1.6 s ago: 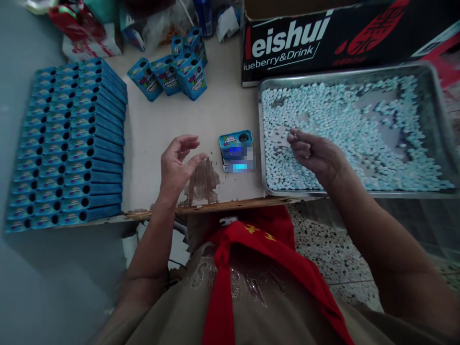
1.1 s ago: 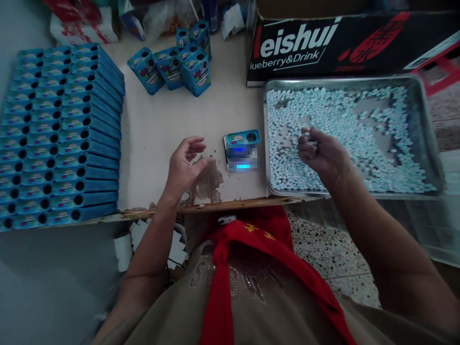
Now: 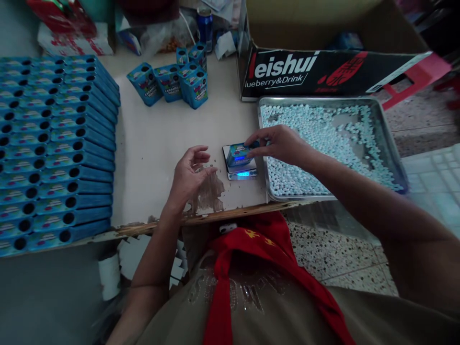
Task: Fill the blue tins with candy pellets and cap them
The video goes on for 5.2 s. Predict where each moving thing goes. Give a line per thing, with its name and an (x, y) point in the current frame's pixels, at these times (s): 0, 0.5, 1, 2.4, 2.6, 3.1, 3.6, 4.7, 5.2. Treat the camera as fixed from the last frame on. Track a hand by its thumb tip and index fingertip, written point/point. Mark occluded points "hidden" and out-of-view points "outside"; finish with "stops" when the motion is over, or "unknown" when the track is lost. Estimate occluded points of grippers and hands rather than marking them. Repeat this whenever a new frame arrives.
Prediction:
left hand: (215, 170)/(207, 151) (216, 169)/(207, 151) (212, 166)/(199, 150) (208, 166)/(201, 153) (214, 165)/(206, 154) (220, 165)/(206, 155) (214, 165)/(202, 152) (223, 163)/(216, 153) (205, 164)/(196, 155)
right hand: (240, 156)/(248, 148) (270, 139)/(278, 133) (253, 140)/(263, 136) (282, 127)/(282, 124) (299, 152)/(303, 143) (260, 144)/(264, 147) (274, 143)/(269, 145) unknown

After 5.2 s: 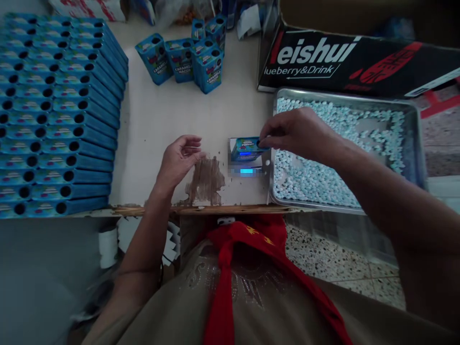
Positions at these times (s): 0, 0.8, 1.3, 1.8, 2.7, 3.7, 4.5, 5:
blue candy tin: (249, 149) (249, 149) (249, 149) (249, 149) (249, 149) (249, 149) (252, 148) (136, 72)
left hand: (207, 155)/(199, 143) (218, 172)/(214, 164) (227, 187)/(229, 180) (237, 187)/(237, 181) (238, 193)/(240, 194) (235, 135)/(238, 129) (255, 154)/(252, 132) (147, 94)/(136, 63)
right hand: (253, 144)/(258, 144) (282, 148)/(286, 148) (263, 140)/(259, 137) (272, 174)/(269, 180) (265, 194)/(261, 194) (304, 136)/(299, 134) (296, 143)/(291, 138) unknown

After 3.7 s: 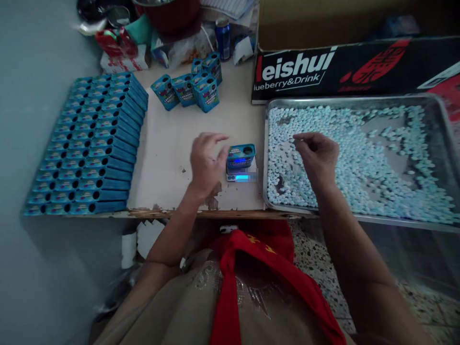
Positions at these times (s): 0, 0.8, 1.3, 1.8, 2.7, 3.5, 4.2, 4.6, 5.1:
blue candy tin: (241, 155) (242, 156) (146, 104) (124, 204) (122, 198) stops
blue candy tin: (184, 90) (184, 90) (184, 90) (184, 90) (177, 122) (241, 151) stops
left hand: (226, 145)/(228, 139) (246, 160)/(242, 141) (155, 119)/(147, 99) (118, 209)/(131, 197) (169, 190)/(179, 188) (195, 188)/(199, 184) (210, 175)/(212, 166) (220, 169)/(216, 154) (200, 175)/(193, 162)

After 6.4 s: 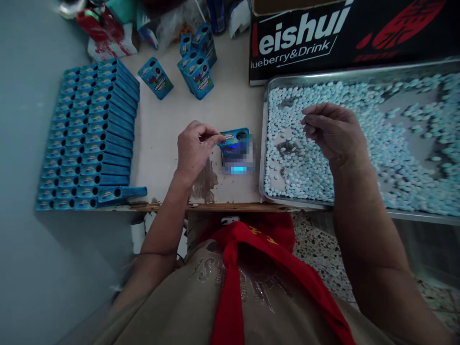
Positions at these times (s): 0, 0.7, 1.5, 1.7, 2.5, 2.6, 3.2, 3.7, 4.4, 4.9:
blue candy tin: (234, 141) (234, 141) (253, 130) (260, 131) (262, 129) (261, 131) (231, 143) (231, 148) (231, 148) (236, 146)
left hand: (221, 135)/(217, 136) (203, 137)/(182, 124) (253, 141)/(257, 134) (252, 135)/(260, 128) (244, 140)/(261, 128) (249, 137)/(258, 125) (238, 152)/(227, 135) (203, 165)/(190, 146) (207, 162)/(198, 147) (239, 149)/(229, 130)
right hand: (303, 123)/(304, 114) (307, 119)/(304, 123) (280, 110)/(268, 131) (279, 108)/(273, 124) (272, 118)/(272, 127) (274, 114)/(270, 129) (272, 131)/(270, 123) (237, 136)/(240, 140) (322, 135)/(335, 119) (292, 137)/(296, 133)

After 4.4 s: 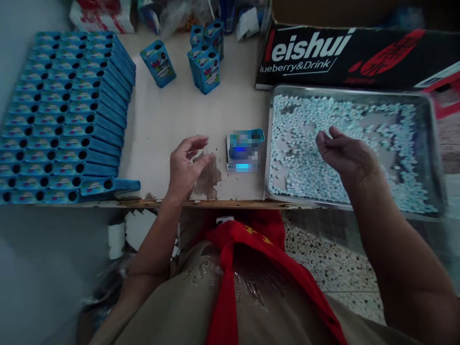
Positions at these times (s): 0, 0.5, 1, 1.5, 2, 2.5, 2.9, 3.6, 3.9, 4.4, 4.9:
blue candy tin: (247, 142) (248, 142) (144, 148) (114, 192) (123, 198) (111, 196) stops
blue candy tin: (158, 63) (158, 63) (158, 63) (158, 63) (177, 100) (244, 135) (246, 133) (246, 133) (246, 133) (243, 133) (250, 133)
left hand: (214, 156)/(206, 140) (248, 146)/(240, 126) (162, 158)/(156, 140) (131, 199)/(130, 178) (143, 203)/(132, 179) (131, 211)/(119, 170) (156, 188)/(149, 162) (204, 163)/(208, 154) (220, 151)/(217, 129) (244, 141)/(237, 124) (251, 143)/(247, 127)
right hand: (318, 140)/(330, 127) (294, 139)/(298, 135) (274, 136)/(272, 132) (185, 69)/(170, 63) (179, 101)/(173, 94) (245, 137)/(238, 130) (261, 125)/(256, 110) (311, 135)/(314, 143) (325, 125)/(320, 139) (309, 91)/(282, 114) (298, 59)/(263, 87)

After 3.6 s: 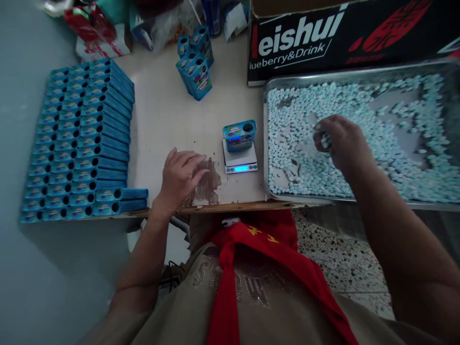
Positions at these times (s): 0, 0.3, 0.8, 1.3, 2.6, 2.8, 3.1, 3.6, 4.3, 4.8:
blue candy tin: (239, 135) (239, 135) (238, 136) (243, 136) (238, 141) (238, 141) (240, 140) (146, 166) (112, 186) (116, 183)
blue candy tin: (198, 80) (198, 80) (198, 80) (198, 80) (198, 80) (198, 80) (198, 80) (198, 80) (201, 85) (242, 143)
left hand: (203, 170)/(206, 160) (218, 156)/(211, 135) (241, 143)/(231, 127) (248, 144)/(240, 130) (232, 138)/(226, 131) (233, 139)/(229, 134) (241, 132)/(239, 131) (153, 173)/(156, 157) (132, 187)/(137, 180) (134, 185)/(133, 172)
right hand: (311, 129)/(315, 137) (325, 117)/(320, 133) (299, 85)/(276, 111) (276, 57)/(250, 88) (288, 128)/(295, 125) (288, 125)/(297, 125) (289, 123)/(297, 124) (285, 133)/(294, 137) (201, 83)/(199, 77) (246, 145)/(250, 140)

